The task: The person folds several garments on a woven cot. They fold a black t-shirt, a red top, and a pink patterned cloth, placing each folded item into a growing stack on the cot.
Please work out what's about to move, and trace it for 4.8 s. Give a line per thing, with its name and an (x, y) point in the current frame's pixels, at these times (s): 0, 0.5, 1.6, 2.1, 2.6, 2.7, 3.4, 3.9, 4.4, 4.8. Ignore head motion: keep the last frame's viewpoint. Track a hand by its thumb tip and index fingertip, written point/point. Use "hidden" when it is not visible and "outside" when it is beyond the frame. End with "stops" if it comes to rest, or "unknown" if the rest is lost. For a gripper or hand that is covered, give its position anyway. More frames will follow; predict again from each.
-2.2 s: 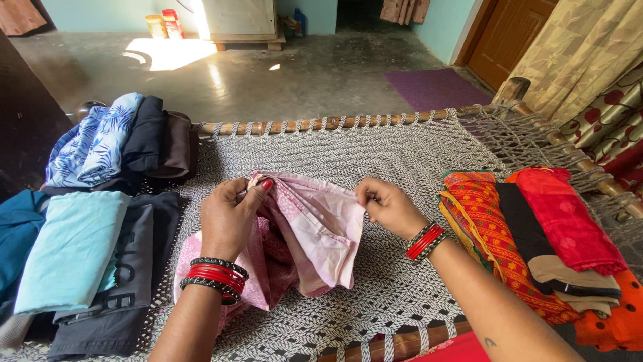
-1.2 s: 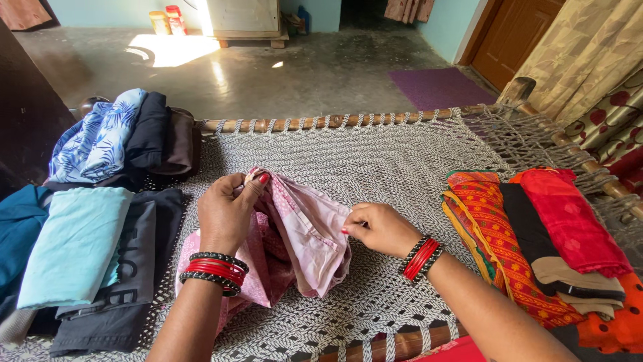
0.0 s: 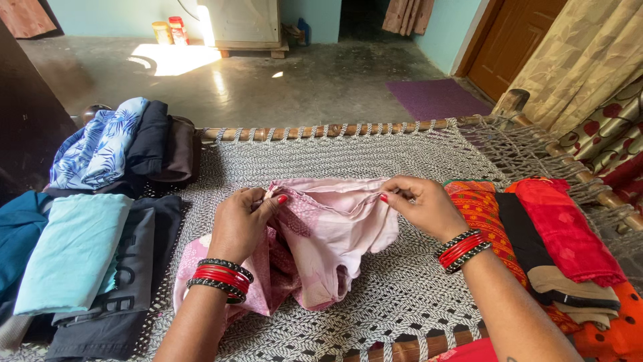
pink patterned cloth: (291, 246) (290, 246) (299, 246) (299, 264) (299, 247) (299, 237) (268, 265) (239, 269) (220, 262) (215, 250)
left hand: (280, 199)/(264, 202) (281, 199)/(264, 200) (301, 214)/(290, 217) (320, 228)/(310, 228) (277, 220)/(264, 208) (254, 227)/(236, 211) (119, 187)/(110, 192) outside outside outside
right hand: (387, 198)/(382, 193) (393, 223)/(372, 218) (408, 173)/(403, 164) (319, 244)/(315, 217) (378, 183)/(377, 168) (408, 169)/(409, 159) (331, 271)/(322, 250) (290, 311)/(281, 259) (312, 260)/(306, 229) (380, 194)/(382, 187)

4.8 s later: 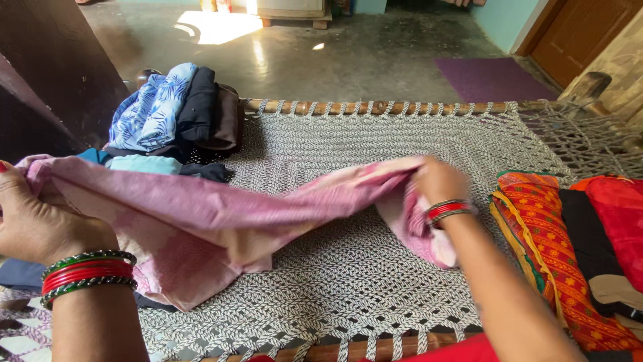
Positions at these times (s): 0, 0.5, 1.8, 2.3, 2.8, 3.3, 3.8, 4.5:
pink patterned cloth: (256, 216) (277, 206) (337, 195) (376, 69) (382, 212) (421, 208) (427, 190) (418, 188)
left hand: outside/(10, 173) (95, 142)/(84, 147) (71, 81)/(66, 60) outside (229, 269)/(229, 259) (312, 222)/(313, 194) (343, 212)/(342, 192) (335, 220)/(343, 208)
right hand: (423, 174)/(425, 167) (403, 199)/(407, 183) (556, 129)/(557, 119) (631, 24)/(624, 14) (475, 258)/(472, 235) (339, 213)/(331, 195) (389, 206)/(379, 192) (386, 222)/(374, 206)

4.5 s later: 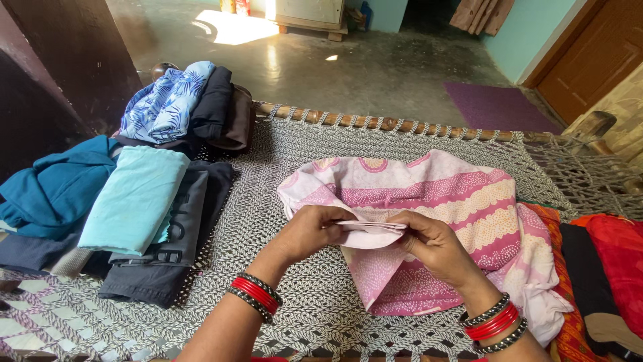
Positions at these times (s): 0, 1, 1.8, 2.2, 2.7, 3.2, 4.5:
pink patterned cloth: (432, 211) (428, 214) (413, 219) (412, 218) (422, 230) (430, 226) (374, 218)
left hand: (344, 233)/(354, 222) (313, 211)/(319, 199) (251, 196)/(258, 194) (229, 190)/(237, 185) (314, 236)/(319, 195) (295, 186)/(295, 176) (189, 140)/(191, 141)
right hand: (396, 241)/(386, 224) (409, 262)/(402, 244) (499, 218)/(505, 198) (477, 207)/(481, 188) (342, 238)/(337, 222) (351, 241)/(355, 220) (378, 253)/(378, 247)

